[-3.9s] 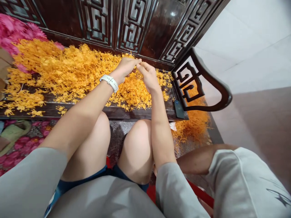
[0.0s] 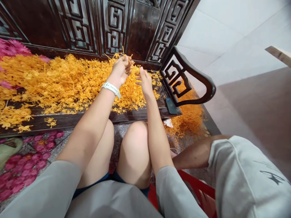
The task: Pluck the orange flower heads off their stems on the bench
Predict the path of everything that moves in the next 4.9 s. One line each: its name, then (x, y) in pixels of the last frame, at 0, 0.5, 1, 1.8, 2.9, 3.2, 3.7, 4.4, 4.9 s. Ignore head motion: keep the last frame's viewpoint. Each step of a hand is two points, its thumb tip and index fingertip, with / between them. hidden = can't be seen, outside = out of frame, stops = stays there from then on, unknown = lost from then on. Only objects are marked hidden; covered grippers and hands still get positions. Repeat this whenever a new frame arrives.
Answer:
orange flower sprig: (125, 61) (108, 61) (133, 71) (132, 63) (109, 65) (115, 64) (130, 66) (121, 57) (123, 55)
left hand: (130, 53)/(129, 56) (108, 57)/(109, 59) (130, 78)/(131, 81) (136, 61)/(137, 67) (115, 46)/(116, 58) (122, 47)/(121, 61) (136, 63)/(132, 67) (123, 55)/(119, 63) (127, 51)/(120, 61)
right hand: (139, 68)/(135, 69) (142, 65)/(142, 58) (137, 68)/(135, 76) unknown

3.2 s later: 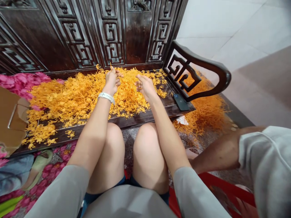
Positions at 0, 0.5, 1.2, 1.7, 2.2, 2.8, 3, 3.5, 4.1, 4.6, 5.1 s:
orange flower sprig: (115, 74) (129, 72) (120, 66) (121, 65) (130, 69) (127, 59) (130, 60) (128, 63) (127, 67) (133, 63) (125, 62)
left hand: (120, 57)/(121, 70) (134, 68)/(132, 73) (122, 64)/(119, 72) (124, 60)/(119, 70) (132, 64)/(125, 73) (129, 49)/(126, 61) (132, 52)/(129, 61) unknown
right hand: (135, 71)/(134, 76) (134, 69)/(133, 77) (124, 106)/(129, 107) (144, 72)/(143, 78) (131, 74)/(134, 82) (129, 84)/(135, 91) (127, 85)/(136, 92) (134, 82)/(129, 86) (129, 72)/(134, 77) (131, 74)/(138, 80) (144, 86)/(130, 83)

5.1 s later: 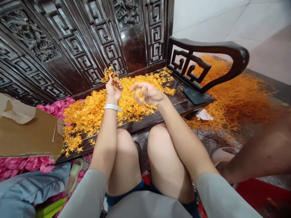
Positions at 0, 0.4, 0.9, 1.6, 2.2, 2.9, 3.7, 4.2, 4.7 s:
orange flower sprig: (123, 74) (119, 75) (125, 77) (122, 82) (105, 85) (123, 80) (120, 85) (103, 82) (128, 77)
right hand: (138, 91)/(128, 91) (135, 81)/(137, 81) (132, 82)/(133, 83) (128, 87)/(137, 94) (118, 96)/(132, 102) (127, 81)/(127, 85) (123, 100)/(128, 103) (127, 106)/(130, 111) (132, 82)/(136, 84)

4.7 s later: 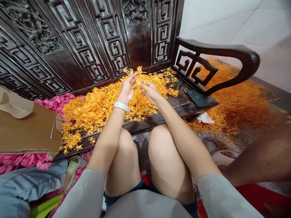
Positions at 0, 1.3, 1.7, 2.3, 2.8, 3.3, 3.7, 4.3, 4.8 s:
orange flower sprig: (133, 76) (124, 76) (111, 75) (138, 86) (115, 70) (125, 78) (133, 72) (145, 87) (146, 87)
left hand: (132, 69)/(137, 72) (125, 73)/(127, 73) (109, 77)/(113, 72) (136, 77)/(136, 80) (112, 75)/(115, 78) (121, 69)/(124, 75) (129, 70)/(133, 72) (145, 86)/(145, 92) (144, 90)/(147, 90)
right hand: (136, 80)/(140, 83) (136, 83)/(141, 89) (128, 120)/(134, 121) (136, 84)/(140, 87) (126, 103)/(133, 106) (147, 84)/(149, 86) (151, 82)/(151, 79) (147, 74)/(147, 80) (149, 72)/(152, 77)

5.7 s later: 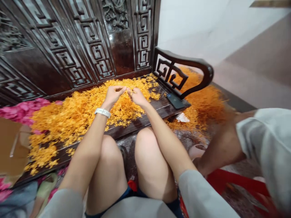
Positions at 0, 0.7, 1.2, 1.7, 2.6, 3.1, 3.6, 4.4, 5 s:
orange flower sprig: (128, 90) (105, 87) (125, 81) (129, 88) (124, 89) (104, 88) (127, 93) (107, 79) (116, 79)
left hand: (128, 89)/(126, 93) (107, 84)/(108, 85) (123, 80)/(125, 82) (131, 90)/(123, 96) (127, 88)/(125, 90) (112, 84)/(110, 88) (131, 97)/(122, 99) (105, 74)/(111, 80) (114, 75)/(121, 78)
right hand: (124, 90)/(130, 97) (129, 101)/(131, 105) (129, 81)/(130, 82) (131, 81)/(134, 85) (133, 88)/(133, 90) (140, 75)/(137, 74) (137, 83)/(135, 82) unknown

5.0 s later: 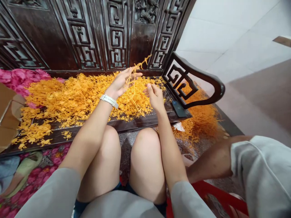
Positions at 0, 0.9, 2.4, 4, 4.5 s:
left hand: (136, 65)/(140, 70) (127, 89)/(125, 90) (104, 72)/(105, 70) unknown
right hand: (146, 84)/(144, 84) (163, 81)/(156, 79) (94, 79)/(99, 81) unknown

